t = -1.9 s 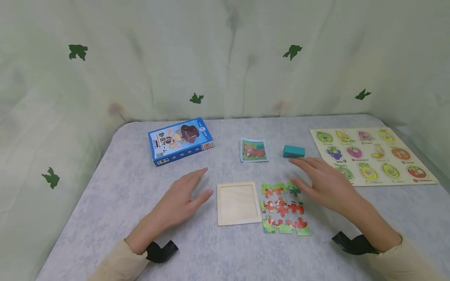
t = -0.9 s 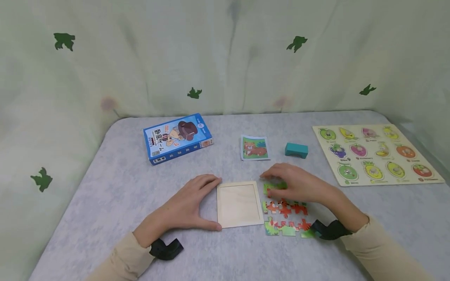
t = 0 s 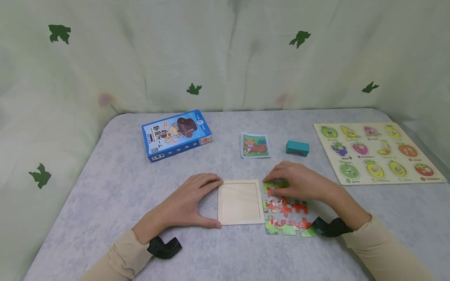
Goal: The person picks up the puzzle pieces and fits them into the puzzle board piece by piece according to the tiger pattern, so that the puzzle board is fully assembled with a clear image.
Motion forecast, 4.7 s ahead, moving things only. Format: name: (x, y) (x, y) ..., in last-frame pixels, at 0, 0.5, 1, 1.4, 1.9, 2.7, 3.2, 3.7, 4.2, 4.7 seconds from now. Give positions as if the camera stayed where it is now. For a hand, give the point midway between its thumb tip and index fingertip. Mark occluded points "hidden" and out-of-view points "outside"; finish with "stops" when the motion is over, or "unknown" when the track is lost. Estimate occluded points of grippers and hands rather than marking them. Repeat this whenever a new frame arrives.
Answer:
light green corner puzzle piece with orange tab: (269, 187) (268, 188) (268, 186) (262, 185) (253, 183) (242, 185) (233, 188) (228, 191) stops
right hand: (261, 189) (261, 190) (260, 187) (254, 186) (246, 184) (234, 186) (227, 188) (222, 191) stops

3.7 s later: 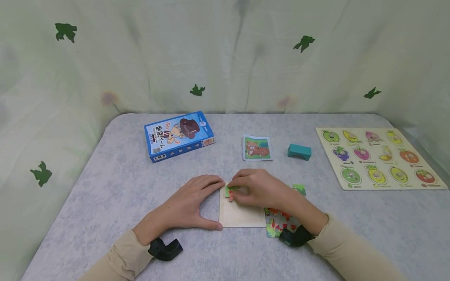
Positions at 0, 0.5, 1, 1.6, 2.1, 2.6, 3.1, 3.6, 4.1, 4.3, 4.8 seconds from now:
right hand: (224, 193) (224, 194) (223, 195) (222, 194) (221, 193) (226, 191) (233, 188) (241, 186) (251, 185) (257, 184) (265, 184)

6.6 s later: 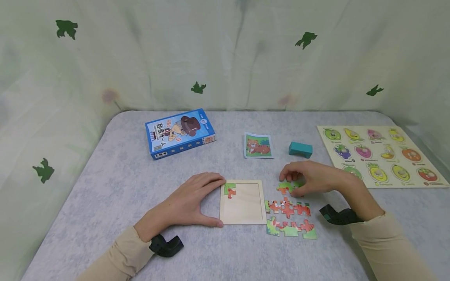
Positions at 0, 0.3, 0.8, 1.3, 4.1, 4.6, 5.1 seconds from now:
green and orange edge puzzle piece: (287, 187) (286, 187) (286, 188) (286, 188) (269, 183) (265, 183) (259, 183)
right hand: (280, 189) (279, 190) (278, 190) (278, 190) (265, 183) (260, 183) (254, 185)

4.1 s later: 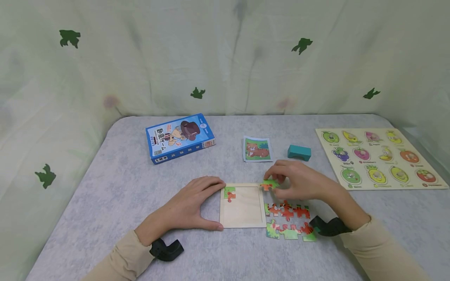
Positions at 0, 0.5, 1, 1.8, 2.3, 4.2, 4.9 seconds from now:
green and orange edge puzzle piece: (269, 185) (264, 185) (258, 186) (251, 189) (247, 189) (241, 192) (240, 192)
right hand: (264, 186) (259, 186) (254, 188) (245, 190) (241, 192) (235, 196) (235, 195)

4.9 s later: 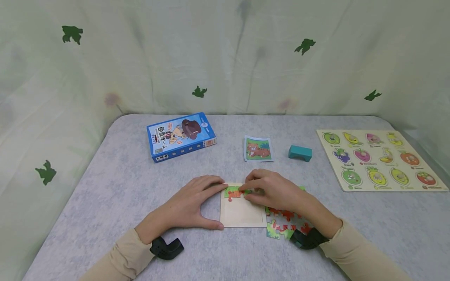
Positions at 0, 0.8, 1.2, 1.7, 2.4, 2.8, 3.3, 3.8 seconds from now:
right hand: (236, 195) (235, 194) (239, 192) (245, 189) (254, 188) (260, 188) (269, 187) (277, 187)

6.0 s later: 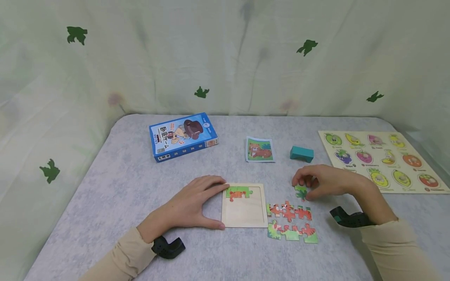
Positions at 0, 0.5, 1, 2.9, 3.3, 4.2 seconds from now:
green corner puzzle piece with dark leaves: (301, 191) (299, 191) (294, 190) (290, 188) (287, 187) (280, 188)
right hand: (292, 193) (291, 193) (286, 192) (286, 189) (283, 188) (276, 188)

